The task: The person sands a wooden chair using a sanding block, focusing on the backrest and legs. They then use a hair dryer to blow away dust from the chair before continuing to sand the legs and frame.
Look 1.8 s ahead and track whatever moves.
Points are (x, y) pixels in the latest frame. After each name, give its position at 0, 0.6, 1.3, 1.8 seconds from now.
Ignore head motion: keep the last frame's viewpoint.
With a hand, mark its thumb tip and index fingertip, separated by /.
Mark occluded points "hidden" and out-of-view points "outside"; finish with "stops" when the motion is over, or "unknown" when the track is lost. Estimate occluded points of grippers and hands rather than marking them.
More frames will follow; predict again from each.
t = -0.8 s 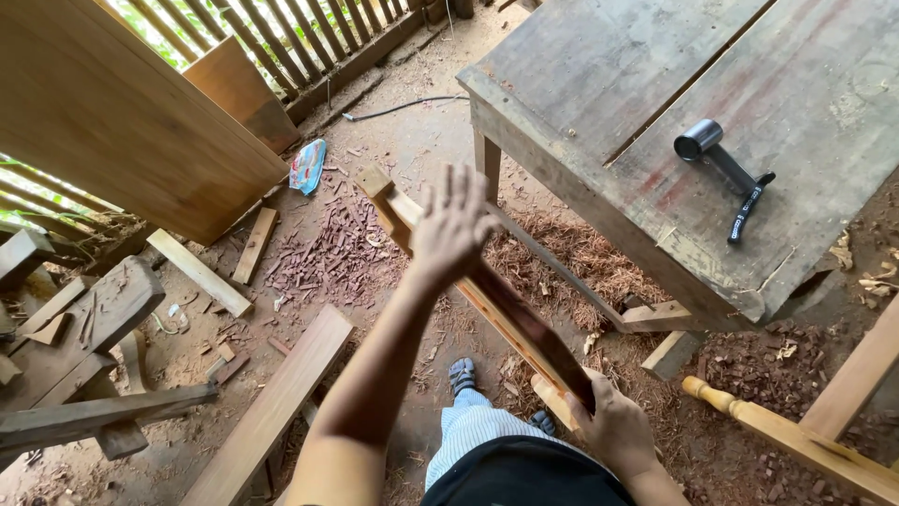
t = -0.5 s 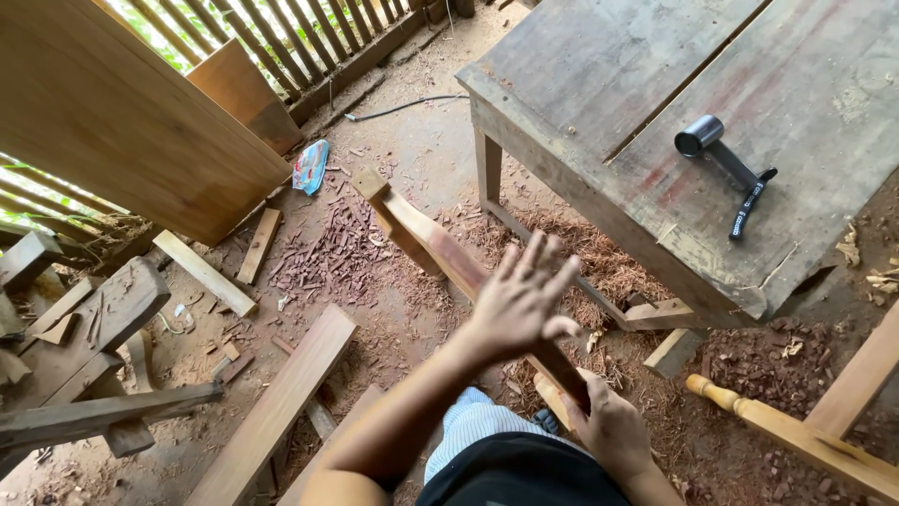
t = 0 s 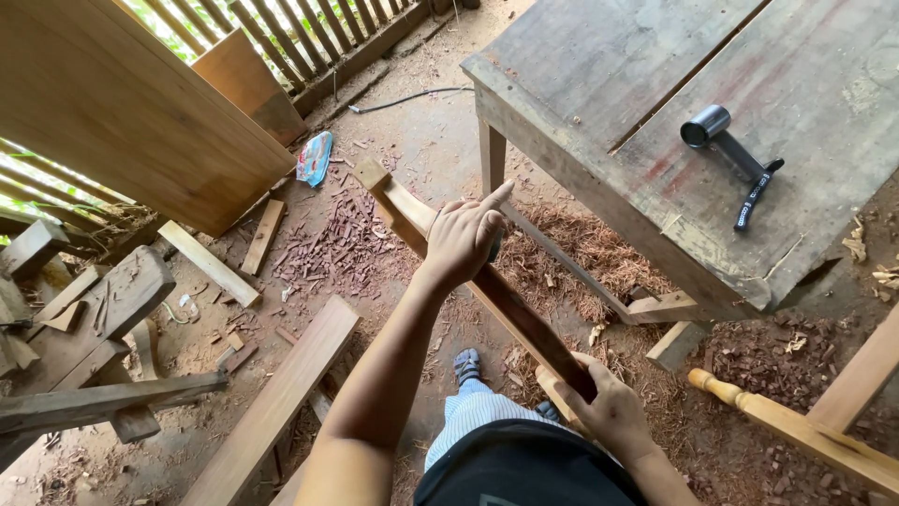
dark sanding block: (494, 246) (533, 248) (515, 298) (506, 309)
left hand: (494, 206)/(505, 176) (524, 224)/(531, 182) (459, 217)/(462, 220) (457, 220)/(464, 223)
right hand: (558, 380)/(570, 358) (522, 269)/(522, 259) (537, 295)/(536, 269) (529, 306)/(522, 281)

